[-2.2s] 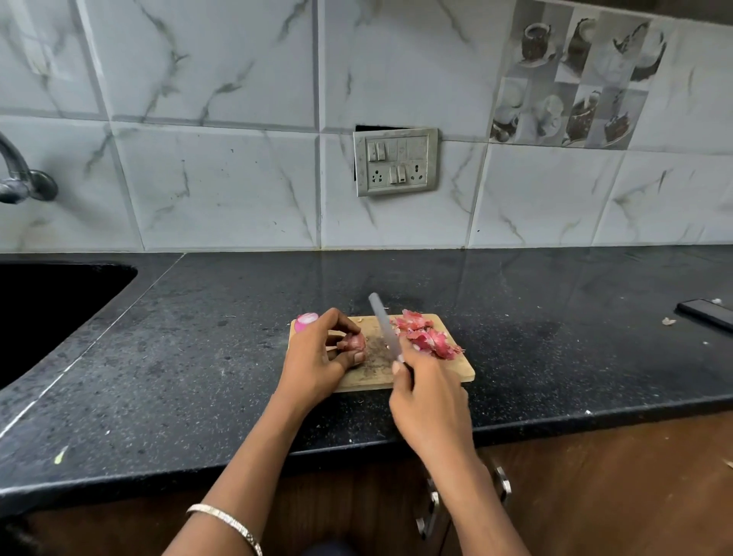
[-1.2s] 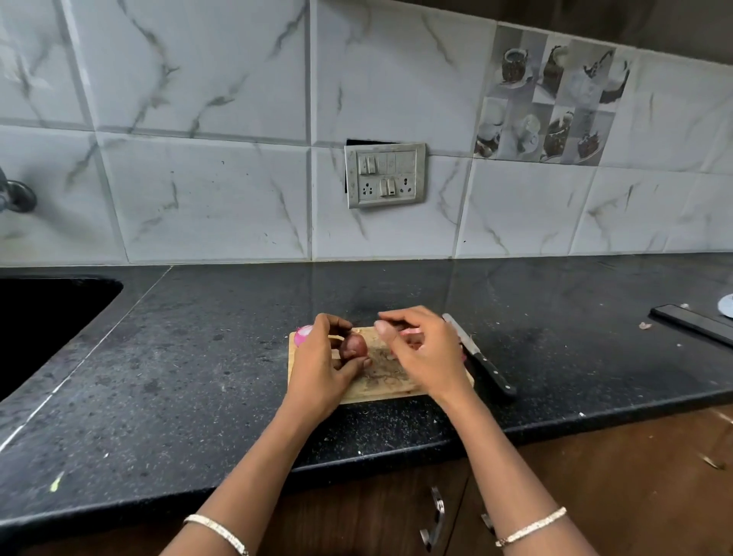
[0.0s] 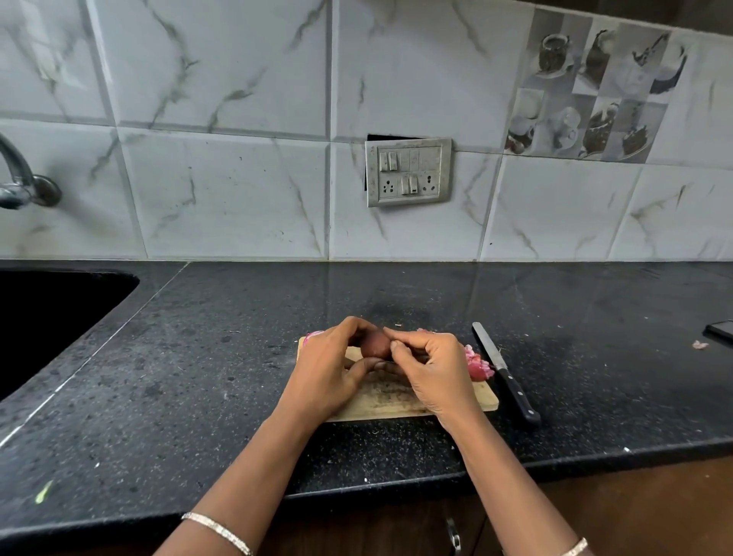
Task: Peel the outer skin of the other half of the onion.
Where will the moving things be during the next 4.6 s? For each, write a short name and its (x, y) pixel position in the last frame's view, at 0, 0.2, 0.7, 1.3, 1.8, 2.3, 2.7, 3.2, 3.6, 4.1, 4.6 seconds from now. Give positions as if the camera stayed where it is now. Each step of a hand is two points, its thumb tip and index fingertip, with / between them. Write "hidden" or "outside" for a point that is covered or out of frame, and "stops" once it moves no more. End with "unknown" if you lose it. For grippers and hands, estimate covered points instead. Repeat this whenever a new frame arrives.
right hand: (388, 344)/(381, 330) (374, 352)/(378, 322) (382, 349)/(390, 337) (383, 349)/(388, 348) (392, 348)/(396, 348) (404, 350)/(396, 339) (383, 344)/(378, 336) (394, 345)/(383, 340) (395, 349)/(389, 330) (385, 354)/(382, 340) (384, 354)/(380, 338)

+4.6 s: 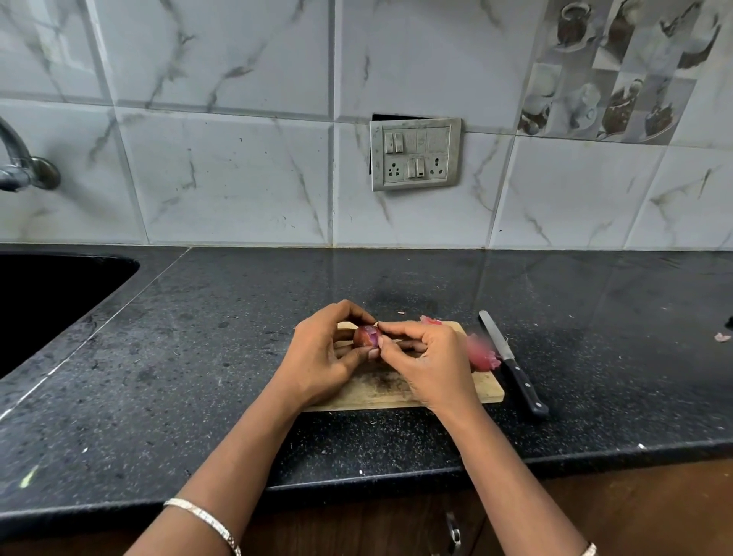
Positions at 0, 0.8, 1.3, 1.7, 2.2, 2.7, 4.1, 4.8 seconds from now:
left hand: (375, 348)/(368, 323) (372, 345)/(366, 322) (382, 349)/(376, 323) (366, 349)/(373, 306) (375, 357)/(379, 319) (363, 354)/(367, 322) (368, 346)/(375, 308) (363, 352)/(374, 309)
right hand: (383, 342)/(380, 325) (378, 340)/(373, 317) (399, 332)/(392, 327) (383, 334)/(381, 313) (400, 332)/(392, 327) (373, 338)/(374, 317) (405, 328)/(405, 329) (396, 336)/(383, 317)

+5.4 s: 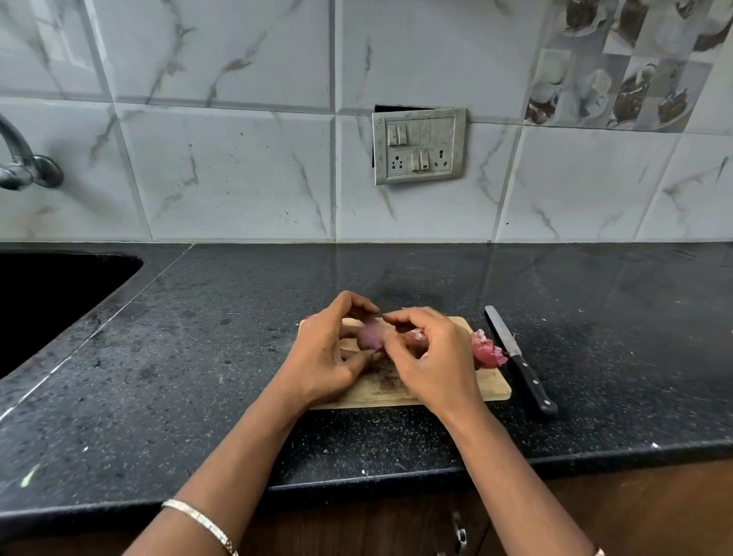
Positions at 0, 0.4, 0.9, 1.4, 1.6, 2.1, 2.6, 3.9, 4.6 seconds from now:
left hand: (375, 349)/(374, 311) (374, 351)/(374, 320) (374, 354)/(382, 323) (374, 344)/(372, 321) (373, 350)/(372, 324) (370, 351)/(375, 321) (366, 349)/(386, 304) (369, 346)/(370, 315) (365, 348)/(368, 317)
right hand: (388, 327)/(384, 321) (384, 334)/(376, 325) (388, 337)/(375, 336) (386, 331)/(380, 325) (388, 329)/(385, 327) (409, 323)/(406, 322) (398, 329)/(392, 322) (378, 334)/(376, 321) (379, 335)/(376, 320)

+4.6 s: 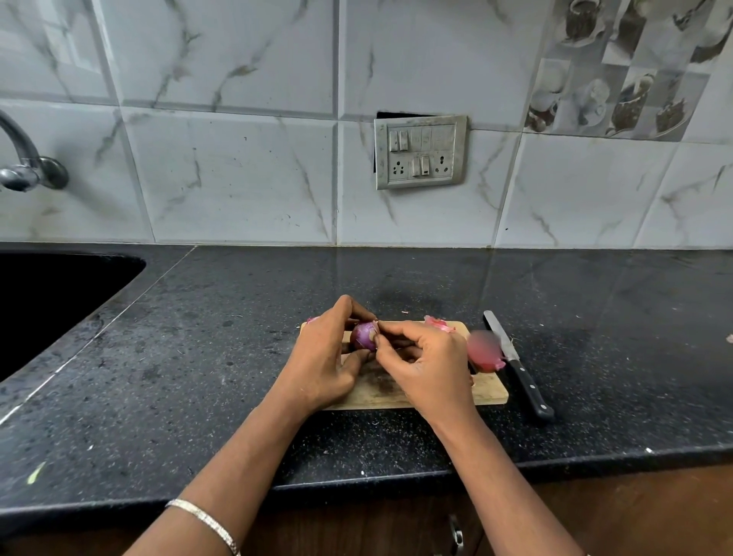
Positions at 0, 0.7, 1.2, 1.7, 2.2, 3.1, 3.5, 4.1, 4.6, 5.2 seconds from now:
left hand: (365, 350)/(368, 320) (370, 352)/(369, 321) (370, 354)/(368, 325) (371, 353)/(371, 322) (370, 352)/(371, 319) (375, 351)/(372, 317) (377, 351)/(367, 321) (370, 346)/(373, 302) (359, 345)/(378, 308) (370, 347)/(381, 303)
right hand: (379, 338)/(375, 323) (388, 334)/(379, 327) (389, 337)/(384, 334) (385, 337)/(384, 331) (400, 329)/(401, 330) (404, 328)/(402, 328) (378, 328)/(379, 324) (379, 327)/(384, 311) (385, 327)/(385, 310) (386, 329)/(384, 316)

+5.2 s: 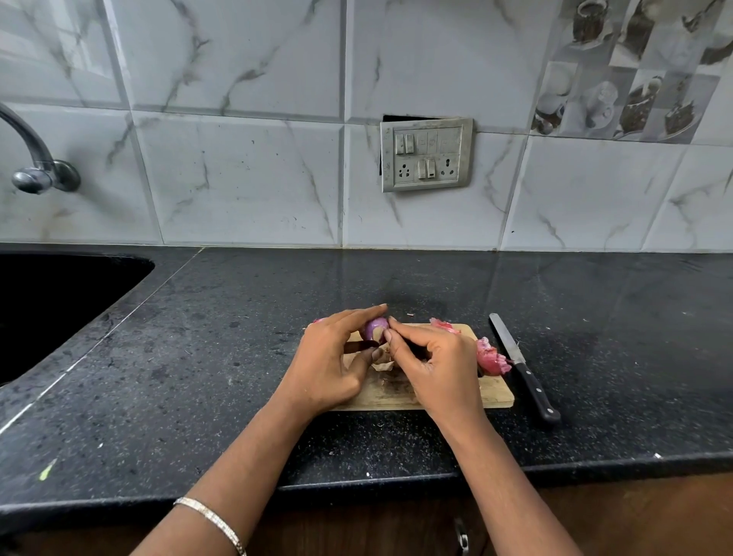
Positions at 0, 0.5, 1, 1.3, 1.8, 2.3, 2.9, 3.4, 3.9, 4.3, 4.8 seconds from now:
left hand: (376, 349)/(387, 305) (380, 348)/(376, 316) (386, 350)/(381, 323) (382, 346)/(376, 320) (387, 349)/(383, 323) (389, 345)/(377, 319) (386, 346)/(370, 326) stops
right hand: (393, 331)/(390, 319) (390, 336)/(386, 327) (395, 335)/(387, 332) (390, 335)/(387, 329) (403, 331)/(404, 334) (405, 333)/(401, 327) (391, 333)/(389, 321) (393, 338)/(388, 326) (389, 340)/(386, 336) (391, 340)/(397, 338) (397, 333)/(396, 318)

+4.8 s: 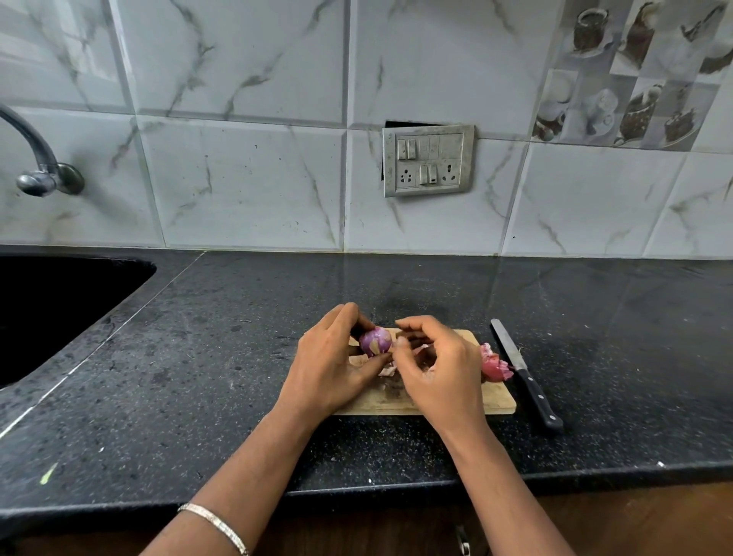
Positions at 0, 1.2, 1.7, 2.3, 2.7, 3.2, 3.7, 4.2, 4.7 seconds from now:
left hand: (389, 351)/(367, 333) (385, 352)/(374, 336) (386, 356)/(379, 330) (378, 357)/(395, 325) (375, 355)/(389, 325) (380, 358)/(387, 329) stops
right hand: (399, 338)/(399, 323) (391, 346)/(388, 338) (410, 338)/(414, 336) (422, 331)/(424, 331) (419, 339)/(418, 328) (404, 332)/(404, 337) (430, 334)/(412, 323) (392, 330)/(391, 322) (406, 338)/(396, 322)

